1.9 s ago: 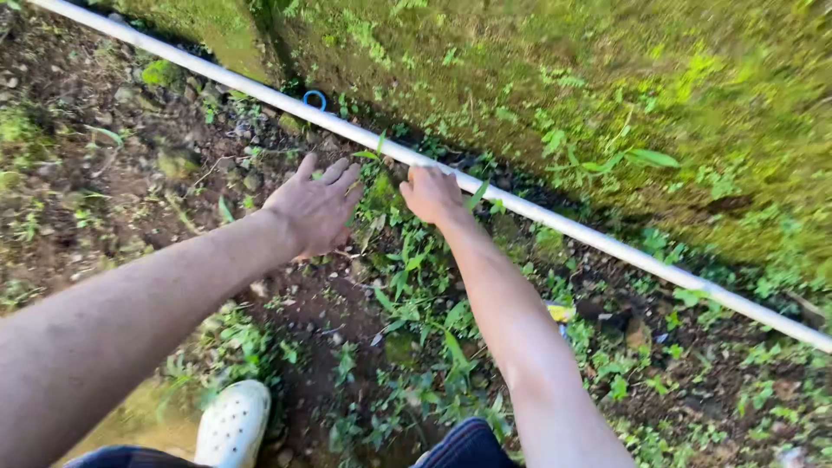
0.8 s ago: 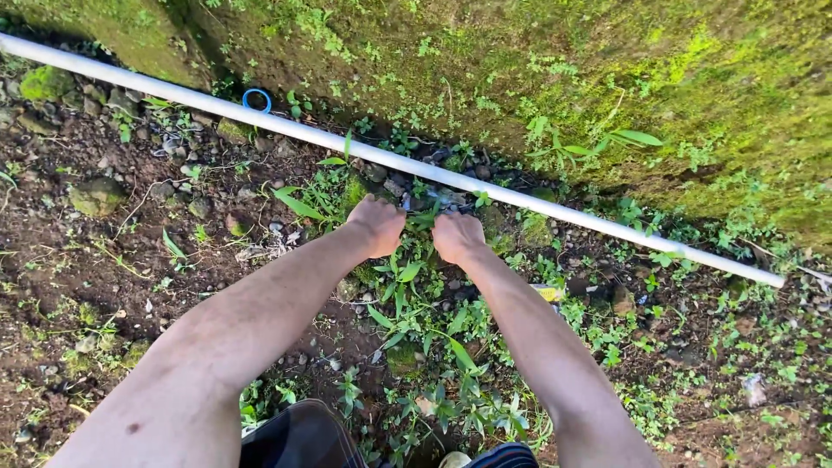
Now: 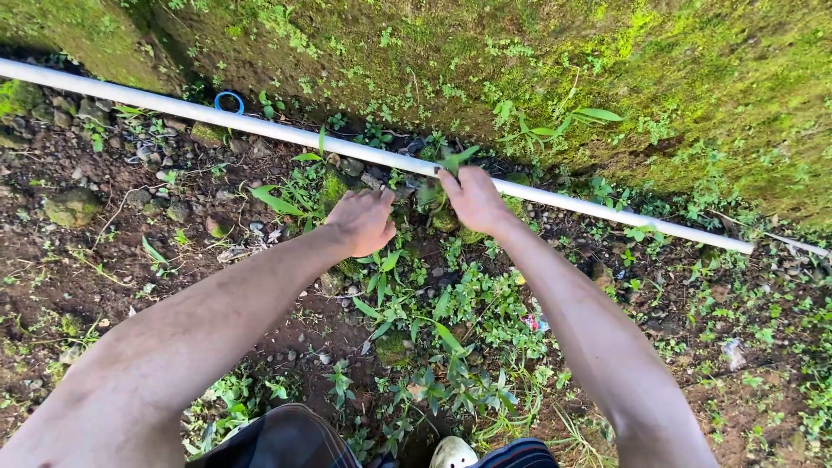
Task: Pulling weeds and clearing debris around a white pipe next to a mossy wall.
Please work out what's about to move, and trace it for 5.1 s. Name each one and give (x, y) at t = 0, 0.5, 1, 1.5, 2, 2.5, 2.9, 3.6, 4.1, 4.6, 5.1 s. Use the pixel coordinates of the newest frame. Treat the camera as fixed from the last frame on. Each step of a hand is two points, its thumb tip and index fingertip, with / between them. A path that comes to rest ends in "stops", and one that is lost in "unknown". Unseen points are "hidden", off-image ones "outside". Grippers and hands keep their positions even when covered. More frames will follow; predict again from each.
handful of leafy weeds: (449, 164) (389, 167) hidden hidden hidden hidden hidden hidden hidden hidden hidden
bunch of green weeds: hidden hidden hidden (315, 166) (330, 160) (358, 207) (364, 220) (408, 196) (383, 217) (383, 217) (394, 230)
left hand: (387, 224)/(382, 204) (381, 168)/(390, 180) (264, 168)/(198, 126) (319, 256)/(319, 230) (306, 243)/(309, 241) (310, 234)/(313, 211) (353, 233)/(338, 245) (357, 213)/(351, 211) (392, 267)/(360, 262) (357, 266)/(366, 254) (361, 272)/(358, 272)
right hand: (442, 173)/(447, 186) (381, 194)/(378, 199) (346, 210)/(354, 202) (320, 187)/(323, 168) (325, 168)/(328, 173) (364, 222)/(368, 225) (361, 237)/(370, 240) (412, 213)/(414, 215) (376, 236)/(390, 218) (391, 229)/(396, 225) (404, 242)/(405, 237)

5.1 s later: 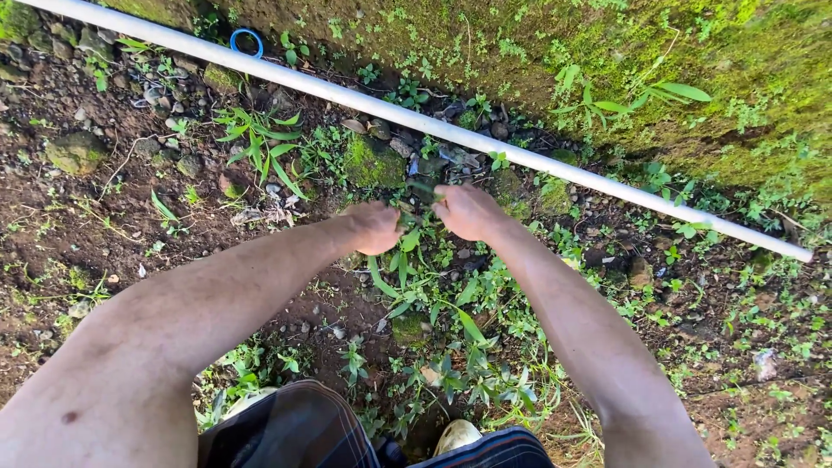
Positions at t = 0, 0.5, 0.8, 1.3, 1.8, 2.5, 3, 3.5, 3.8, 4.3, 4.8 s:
bunch of green weeds: (426, 194) (413, 220) (415, 225) (416, 213) (217, 115) stops
left hand: (388, 236)/(383, 236) (384, 260)/(386, 251) (378, 256)/(376, 255) (392, 245)/(386, 251) (244, 133)/(180, 72) (319, 159)/(309, 133) (298, 150)/(306, 155) (311, 167)/(316, 141) (309, 152)/(319, 144) (304, 138)/(306, 145) (312, 182)/(295, 151)
right hand: (437, 208)/(437, 203) (432, 240)/(418, 222) (423, 239)/(418, 231) (437, 217)/(429, 217) (313, 158)/(317, 123) (345, 126)/(339, 121) (345, 129)/(346, 115) (353, 128)/(353, 126) (347, 155)/(352, 149) (335, 176)/(339, 158) (342, 150)/(347, 149)

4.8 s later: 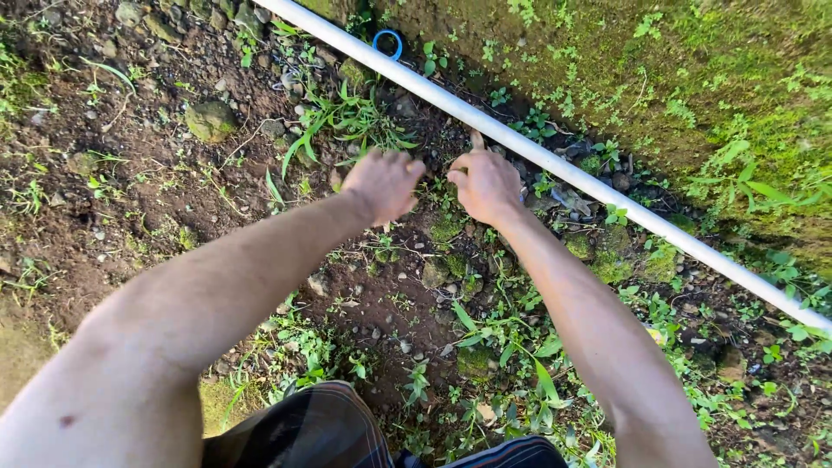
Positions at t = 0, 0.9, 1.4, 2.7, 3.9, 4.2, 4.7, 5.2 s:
left hand: (417, 202)/(408, 169) (386, 200)/(404, 186) (385, 204)/(400, 193) (385, 156)/(391, 127) (530, 186)/(540, 175) (536, 189)/(549, 176) (536, 177)/(541, 178) (416, 158)/(420, 117)
right hand: (452, 177)/(455, 177) (446, 201)/(448, 195) (439, 180)/(443, 176) (472, 173)/(458, 146) (621, 218)/(630, 218) (632, 228)/(631, 222) (638, 217)/(637, 216) (445, 177)/(443, 152)

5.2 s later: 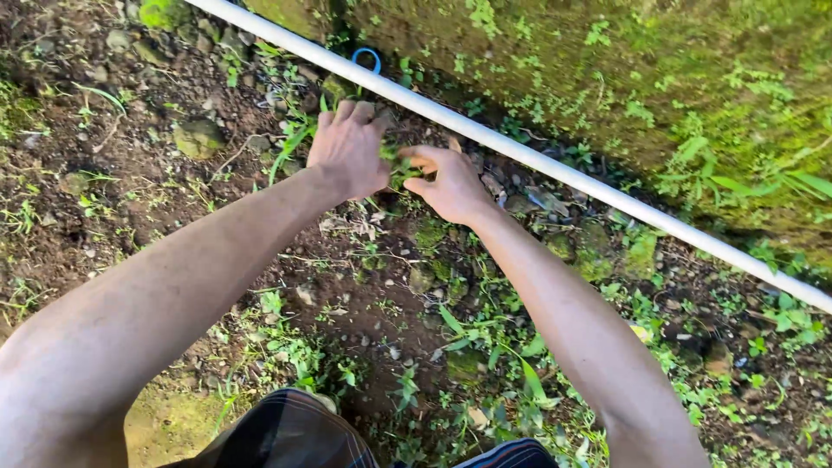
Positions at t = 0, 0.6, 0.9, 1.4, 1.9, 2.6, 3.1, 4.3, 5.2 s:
long white pipe: (468, 127) (481, 156) (469, 159) stops
small weed sprigs: hidden (516, 120) (516, 120) (530, 104) (498, 107) (369, 166) hidden hidden hidden
left hand: (379, 163)/(381, 124) (471, 150)/(458, 133) (474, 141)/(459, 129) (502, 130)/(498, 120) (458, 107)/(469, 109) (339, 174)/(344, 144) (538, 288)/(550, 267) (548, 291)/(546, 286) (587, 297)/(560, 284)
right hand: (410, 181)/(407, 157) (537, 153)/(545, 167) (513, 137)/(536, 136) (540, 127)/(531, 125) (525, 120)/(526, 114) (401, 177)/(400, 159) (614, 307)/(619, 293) (607, 300)/(615, 296) (650, 282)/(645, 274)

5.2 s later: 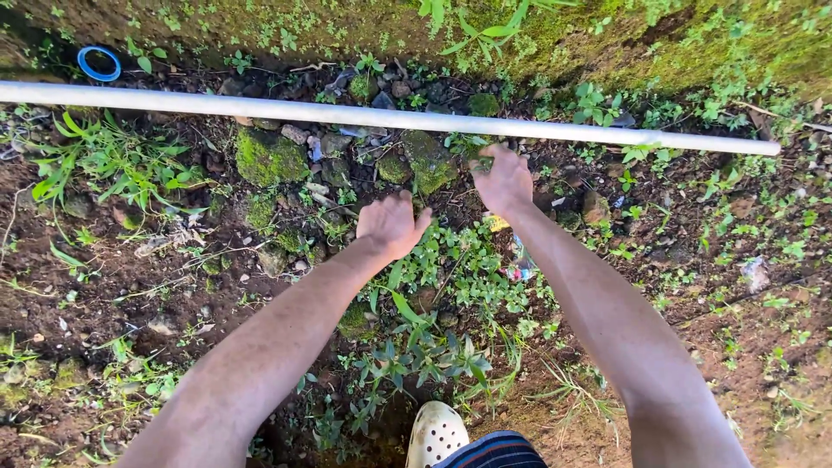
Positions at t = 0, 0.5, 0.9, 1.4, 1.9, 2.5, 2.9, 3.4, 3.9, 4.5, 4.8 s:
long white pipe: (331, 113) (327, 91) stops
small clump of weeds with soil: hidden hidden hidden hidden hidden (427, 202) (433, 202) (437, 202) (447, 203) (545, 183) (565, 182)
left hand: (426, 210)/(403, 208) (423, 214)/(404, 212) (409, 232)/(405, 213) (400, 206)/(396, 205) (359, 205)/(330, 190) (335, 198)/(335, 192) (359, 200)/(352, 197) (404, 207)/(402, 206) (403, 209)/(403, 211) (418, 223)/(418, 227) (451, 239)/(424, 210)
right hand: (481, 168)/(478, 161) (443, 124)/(471, 110) (474, 123)/(485, 121) (472, 176)/(463, 177) (420, 225)/(433, 219) (419, 205)/(433, 216) (427, 204)/(436, 202) (434, 207)/(443, 200) (447, 209)/(452, 214) (532, 198)/(538, 212) (557, 180)/(560, 195)

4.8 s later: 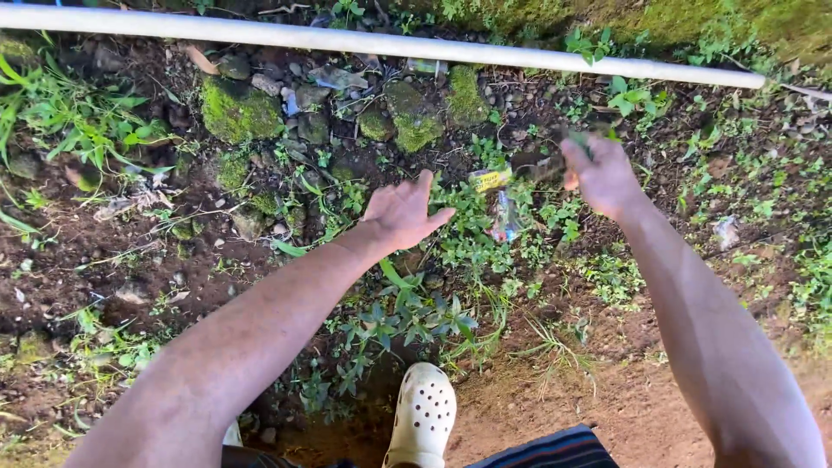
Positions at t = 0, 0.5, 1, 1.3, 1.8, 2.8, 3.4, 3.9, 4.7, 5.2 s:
small clump of weeds with soil: (572, 146) (499, 131) (498, 150) (513, 129) (485, 138) (518, 142) (499, 147) (504, 136) (469, 174) (455, 186)
left hand: (452, 207)/(422, 177) (405, 205)/(410, 196) (408, 204)/(407, 199) (410, 203)/(408, 200) (410, 209)/(409, 202) (420, 210)/(410, 201) (415, 201)/(413, 206) (422, 205)/(396, 186) (404, 221)/(400, 205) (401, 227)/(397, 224)
right hand: (564, 144)/(565, 160) (498, 137)/(507, 134) (513, 165)/(505, 157) (510, 123)/(519, 139) (477, 142)/(486, 134) (519, 142)/(518, 152) (495, 150)/(504, 148) (498, 134)/(521, 136) (456, 177)/(482, 174) (453, 202)/(479, 200)

